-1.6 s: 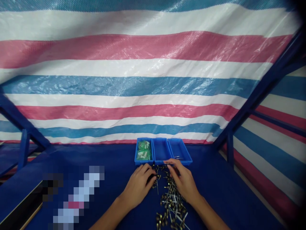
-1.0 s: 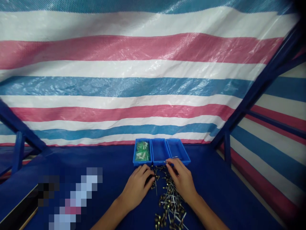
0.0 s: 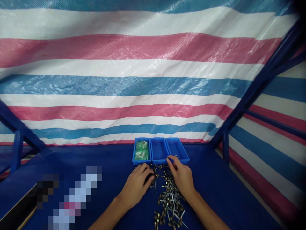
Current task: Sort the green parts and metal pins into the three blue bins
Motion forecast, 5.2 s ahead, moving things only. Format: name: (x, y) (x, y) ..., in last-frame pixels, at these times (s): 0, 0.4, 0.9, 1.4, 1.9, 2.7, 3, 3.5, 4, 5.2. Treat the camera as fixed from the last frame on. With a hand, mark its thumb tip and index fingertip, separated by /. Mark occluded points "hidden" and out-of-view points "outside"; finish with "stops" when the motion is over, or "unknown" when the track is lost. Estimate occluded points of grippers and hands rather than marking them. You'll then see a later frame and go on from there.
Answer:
small metal pin: hidden hidden hidden hidden hidden (163, 167) (165, 164) (167, 161) (166, 163) (165, 164)
right hand: (169, 161)/(167, 158) (169, 162)/(166, 157) (162, 171)/(158, 164) (161, 174)/(159, 168) (164, 172)/(163, 172) (165, 169)/(163, 168) (167, 167)/(163, 161) (169, 165)/(166, 163) (168, 165)/(163, 162) (167, 166)/(163, 164)

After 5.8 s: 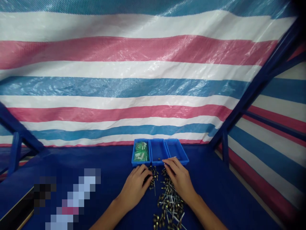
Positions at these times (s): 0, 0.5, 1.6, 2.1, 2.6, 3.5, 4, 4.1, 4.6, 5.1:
right hand: (168, 166)/(162, 162) (169, 164)/(165, 162) (171, 162)/(167, 160) (166, 167)/(163, 165) (163, 173)/(162, 176) (164, 174)/(161, 176) (164, 176)/(160, 174) (164, 175)/(158, 173) (163, 172)/(156, 169) (166, 170)/(159, 166)

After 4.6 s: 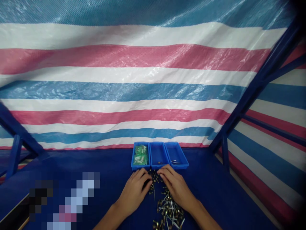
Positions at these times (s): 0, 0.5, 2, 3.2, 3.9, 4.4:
small metal pin: hidden (162, 168) (171, 168) (167, 166) (170, 163) (168, 163)
right hand: (163, 175)/(155, 173) (166, 173)/(158, 170) (170, 163)/(173, 174) (167, 166)/(171, 171) (171, 162)/(171, 165) (168, 163)/(168, 163)

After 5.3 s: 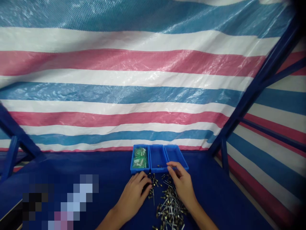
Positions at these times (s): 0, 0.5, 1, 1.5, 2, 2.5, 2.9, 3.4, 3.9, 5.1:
small metal pin: hidden hidden hidden hidden hidden hidden hidden hidden (161, 176) (167, 168)
right hand: (169, 167)/(167, 164) (172, 166)/(170, 166) (171, 168)/(167, 166) (171, 168)/(165, 165) (165, 173)/(161, 170) (159, 183)/(156, 184) (161, 179)/(155, 177) (162, 179)/(156, 183) (163, 173)/(162, 176) (169, 168)/(164, 167)

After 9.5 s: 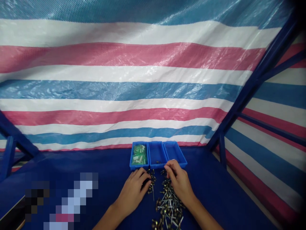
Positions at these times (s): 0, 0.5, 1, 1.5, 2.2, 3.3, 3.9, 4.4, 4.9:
right hand: (167, 166)/(165, 169) (168, 166)/(164, 165) (167, 167)/(162, 167) (168, 166)/(163, 165) (168, 166)/(163, 163) (156, 184)/(152, 171) (158, 183)/(153, 177) (158, 183)/(154, 181) (159, 181)/(156, 183)

